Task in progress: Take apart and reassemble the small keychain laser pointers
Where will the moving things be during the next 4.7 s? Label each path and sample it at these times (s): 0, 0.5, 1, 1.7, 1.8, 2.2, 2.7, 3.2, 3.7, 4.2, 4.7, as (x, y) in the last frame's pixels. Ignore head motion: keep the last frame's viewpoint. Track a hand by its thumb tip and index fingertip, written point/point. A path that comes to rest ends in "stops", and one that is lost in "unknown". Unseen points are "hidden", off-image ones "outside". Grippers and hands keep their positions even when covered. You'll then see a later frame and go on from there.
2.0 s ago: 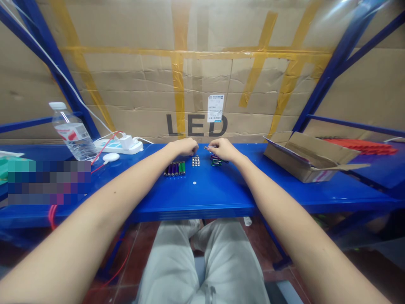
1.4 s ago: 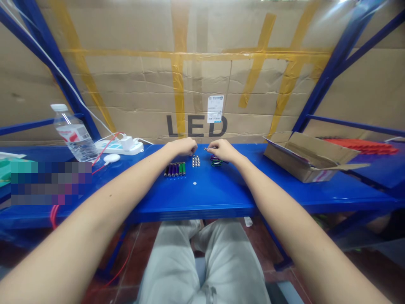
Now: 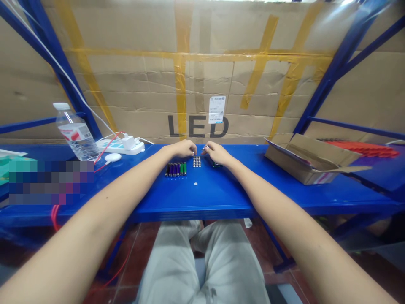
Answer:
silver laser pointer barrel: hidden (183, 157) (189, 166) stops
small silver end cap: hidden (204, 146) (205, 148) (204, 150) (204, 150) (199, 148) (199, 149) (197, 143) (196, 142) (199, 146) (190, 145)
left hand: (192, 154)/(196, 155) (191, 150)/(189, 150) (194, 159)/(191, 158) (194, 165)/(189, 164) (193, 165)/(189, 164) (200, 153)/(198, 150) (199, 150)/(203, 149) (199, 146)/(196, 146) (198, 145)/(196, 145) (199, 149)/(201, 148) (191, 148)/(190, 145)
right hand: (205, 147)/(205, 151) (206, 147)/(206, 151) (207, 147)/(207, 152) (206, 149)/(205, 153) (206, 149)/(205, 153) (201, 149)/(203, 153) (197, 151)/(205, 146) (201, 143)/(206, 142) (200, 142)/(204, 142) (199, 147)/(203, 148) (203, 149)/(207, 148)

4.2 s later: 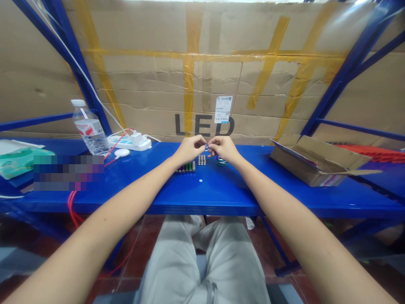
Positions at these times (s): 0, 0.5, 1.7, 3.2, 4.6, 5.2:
metal keychain clip: (208, 146) (210, 149) (229, 151) (230, 157) (228, 156) hidden
small silver end cap: (205, 144) (195, 143) (191, 153) hidden hidden hidden
left hand: (204, 147)/(206, 147) (197, 146)/(195, 144) (193, 149)/(194, 151) (191, 152)/(193, 152) (174, 152)/(176, 153) (198, 157)/(202, 159)
right hand: (204, 146)/(208, 146) (208, 148)/(212, 147) (231, 150)/(231, 151) (229, 156)/(229, 157) (229, 156)/(230, 157) (221, 147)/(220, 149)

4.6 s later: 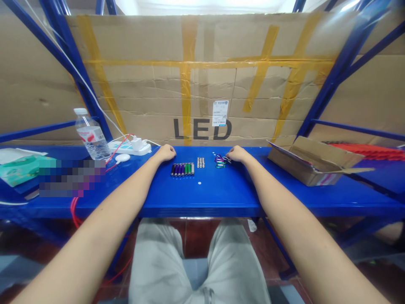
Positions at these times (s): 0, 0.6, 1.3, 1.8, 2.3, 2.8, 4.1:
left hand: (174, 156)/(175, 157) (197, 160)/(201, 162) (196, 164)/(205, 168) (200, 164)/(209, 169) (192, 161)/(197, 161) (192, 162)/(196, 164) (188, 152)/(192, 153)
right hand: (228, 158)/(229, 159) (219, 150)/(219, 152) (217, 151)/(216, 154) (218, 151)/(216, 153) (212, 152)/(212, 155) (196, 172)/(193, 173) (202, 164)/(199, 161)

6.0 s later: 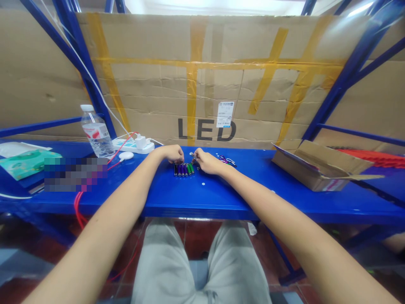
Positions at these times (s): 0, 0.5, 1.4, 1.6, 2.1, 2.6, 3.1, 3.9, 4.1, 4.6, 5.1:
silver laser pointer barrel: (194, 157) (195, 158) (211, 144) (216, 142) (223, 140) (218, 147) (215, 154) stops
silver button battery: (206, 172) (206, 172) (206, 172) (206, 172) (206, 172) (206, 172) (206, 168) (210, 149) (211, 149) (212, 151) hidden
left hand: (181, 162)/(182, 164) (184, 158)/(183, 161) (190, 161)/(191, 163) (190, 162)/(191, 164) (196, 155)/(198, 157) (205, 168)/(207, 168) (205, 169)/(206, 170) (211, 154)/(210, 155) (211, 153)/(211, 155) (210, 153)/(212, 153) (209, 157)/(210, 158)
right hand: (197, 160)/(195, 159) (198, 159)/(195, 157) (212, 149)/(212, 147) (217, 148)/(217, 144) (222, 147)/(223, 142) (218, 153)/(218, 152) (217, 160)/(213, 157) (213, 160)/(211, 159) (212, 160)/(211, 160) (212, 156)/(211, 156) (217, 156)/(213, 155)

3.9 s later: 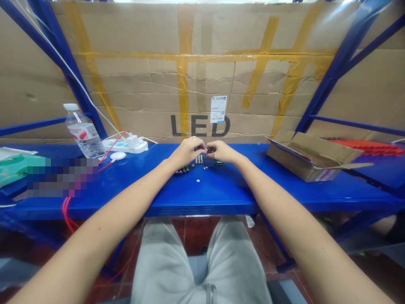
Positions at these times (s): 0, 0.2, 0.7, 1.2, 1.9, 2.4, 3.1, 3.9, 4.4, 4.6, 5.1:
silver laser pointer barrel: (206, 148) (206, 148) (207, 148) (208, 148) (209, 156) stops
silver button battery: (204, 168) (204, 168) (204, 168) (204, 168) (202, 166) (207, 153) (207, 152) hidden hidden hidden hidden
silver button battery: (207, 167) (207, 167) (207, 167) (207, 167) (207, 167) (207, 167) (207, 167) (205, 161) (205, 150) (205, 150) hidden
left hand: (205, 150)/(204, 151) (205, 150)/(205, 152) (204, 150)/(206, 150) (204, 153)/(205, 154) (201, 168)/(202, 168) (205, 155)/(207, 156) (207, 154)/(207, 156) (204, 161)/(205, 162) (205, 151)/(206, 154) (204, 152)/(206, 154) (193, 162)/(194, 164)

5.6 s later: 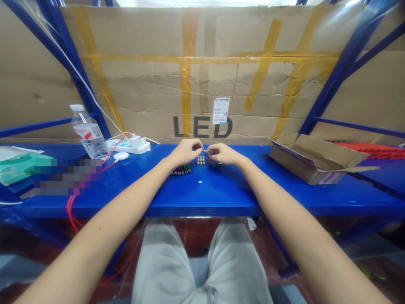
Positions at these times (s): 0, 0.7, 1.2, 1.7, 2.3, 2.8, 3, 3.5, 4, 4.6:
silver laser pointer barrel: (208, 153) (205, 150) (204, 146) (203, 146) (200, 147) (204, 146) (204, 147) (205, 150) stops
left hand: (200, 150)/(202, 152) (203, 149)/(206, 147) (201, 148)/(205, 146) (201, 149)/(207, 141) (204, 146)/(203, 139) (203, 146)/(204, 150) (204, 149)/(206, 150) (203, 148)/(203, 155) (205, 150)/(207, 152) (206, 149)/(207, 152)
right hand: (213, 158)/(208, 158) (203, 157)/(203, 157) (204, 147)/(207, 146) (205, 146)/(206, 147) (207, 147)/(207, 147) (206, 147)/(208, 149) (208, 148)/(210, 153) (207, 152)/(211, 157) (204, 154)/(213, 157) (209, 151)/(213, 153)

